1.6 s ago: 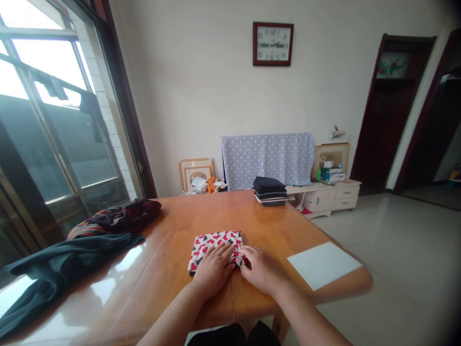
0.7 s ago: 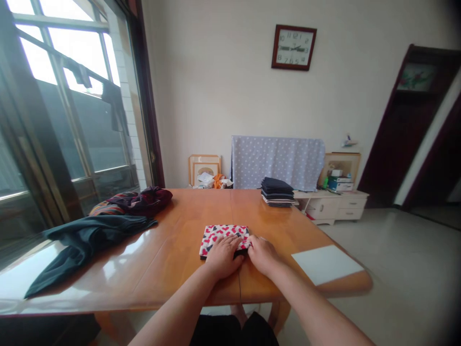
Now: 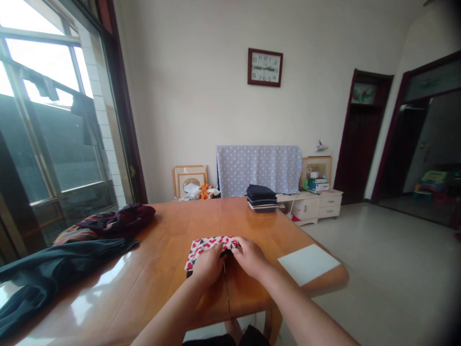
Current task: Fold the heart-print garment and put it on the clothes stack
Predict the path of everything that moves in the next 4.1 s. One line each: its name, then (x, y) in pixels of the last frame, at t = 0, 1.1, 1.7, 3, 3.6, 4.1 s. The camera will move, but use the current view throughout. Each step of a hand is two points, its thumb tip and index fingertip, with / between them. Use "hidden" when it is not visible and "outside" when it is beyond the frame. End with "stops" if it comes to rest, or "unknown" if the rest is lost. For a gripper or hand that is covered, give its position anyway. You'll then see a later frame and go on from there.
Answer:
heart-print underwear with black waistband: (211, 250) (225, 271) (231, 289) (239, 272) (235, 276) (235, 274)
left hand: (224, 255)/(225, 250) (214, 244)/(222, 242) (232, 257)/(241, 247) (211, 269)/(221, 252) (212, 254)/(211, 254) (211, 247)/(218, 254)
right hand: (236, 247)/(235, 241) (263, 237)/(242, 241) (240, 264)/(236, 252) (260, 237)/(253, 235) (253, 247)/(250, 250) (251, 248)/(252, 256)

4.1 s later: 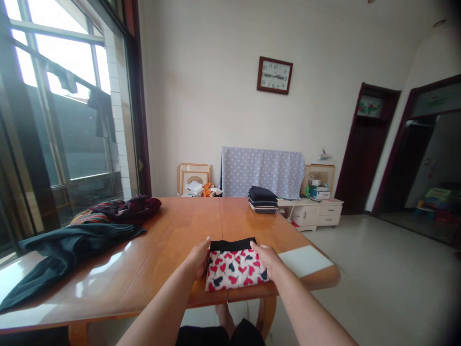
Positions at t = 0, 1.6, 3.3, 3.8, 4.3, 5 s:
heart-print underwear with black waistband: (235, 264) (235, 265) (248, 240) (261, 213) (264, 188) (264, 188)
left hand: (214, 238)/(220, 245) (218, 242)/(218, 247) (235, 226)/(230, 226) (249, 202)/(248, 201) (254, 183)/(251, 180) (255, 179)/(256, 181)
right hand: (251, 242)/(252, 250) (249, 249)/(249, 251) (262, 226)/(260, 227) (273, 209)/(272, 208) unknown

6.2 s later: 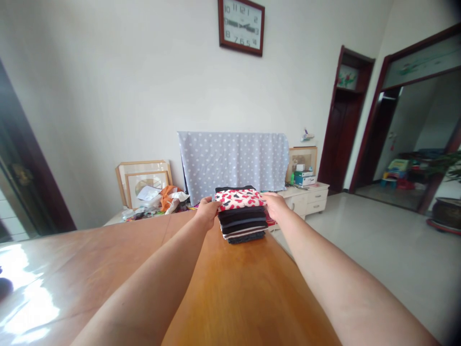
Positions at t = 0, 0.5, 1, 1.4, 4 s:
heart-print underwear with black waistband: (239, 198) (239, 199) (239, 199) (239, 198) (227, 199)
left hand: (224, 203)/(214, 197) (221, 197)/(217, 193) (236, 206)/(236, 203) (228, 203)/(226, 198) unknown
right hand: (259, 199)/(262, 194) (265, 191)/(262, 190) (251, 201)/(248, 201) (257, 196)/(255, 193) (239, 207)/(231, 197)

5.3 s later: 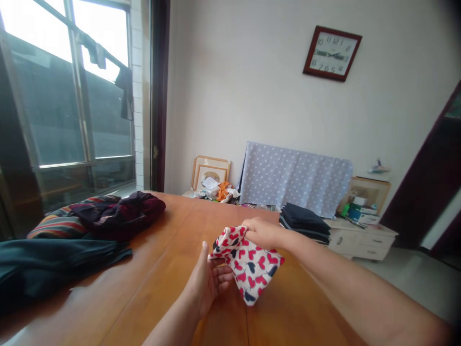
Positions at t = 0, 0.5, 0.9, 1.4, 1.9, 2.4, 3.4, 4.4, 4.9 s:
heart-print underwear with black waistband: (247, 262) (220, 280) (224, 295) (221, 303) (229, 297) (255, 312) (257, 312) (257, 287) (258, 289)
right hand: (247, 233)/(246, 237) (250, 287)/(231, 285) (252, 290)/(242, 290) (227, 260)/(226, 274) (255, 284)/(256, 281) (311, 325)/(303, 318) unknown

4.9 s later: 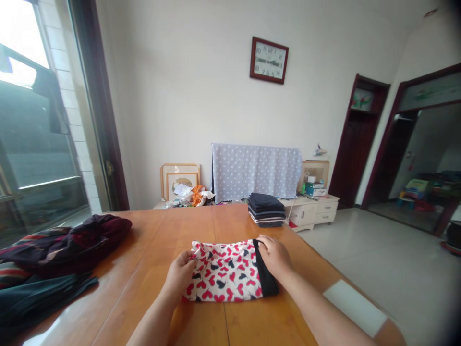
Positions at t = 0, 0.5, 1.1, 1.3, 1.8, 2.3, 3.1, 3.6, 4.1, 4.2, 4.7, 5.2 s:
heart-print underwear with black waistband: (229, 271) (229, 275) (235, 344) outside outside outside outside outside outside outside outside outside
left hand: (202, 258)/(199, 258) (204, 268)/(204, 259) outside outside outside outside outside outside outside outside outside outside
right hand: (262, 245)/(256, 241) (280, 263)/(275, 268) outside (272, 317)/(267, 319) (257, 300)/(249, 287) outside outside outside outside outside outside outside

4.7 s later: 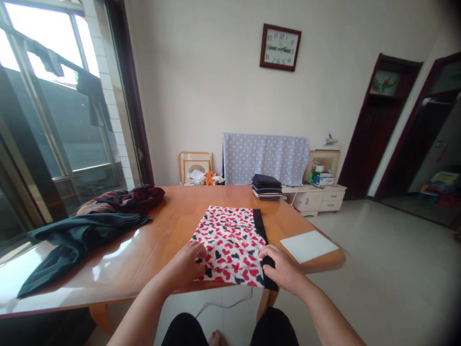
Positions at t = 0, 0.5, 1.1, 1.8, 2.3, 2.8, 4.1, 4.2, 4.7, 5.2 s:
left hand: (200, 266)/(204, 261) (203, 241)/(201, 246) (203, 240)/(199, 245) (235, 255)/(237, 246) (231, 231)/(225, 240) (229, 236)/(226, 244) (206, 251)/(211, 242) (206, 254)/(212, 244) (204, 265)/(215, 250) (204, 264)/(212, 248)
right hand: (270, 267)/(262, 262) (261, 249)/(259, 252) (258, 243)/(252, 241) (257, 242)/(252, 241) (223, 267)/(219, 270) (215, 255)/(212, 246) (260, 245)/(263, 252) (259, 244)/(262, 252) (254, 243)/(257, 242) unknown

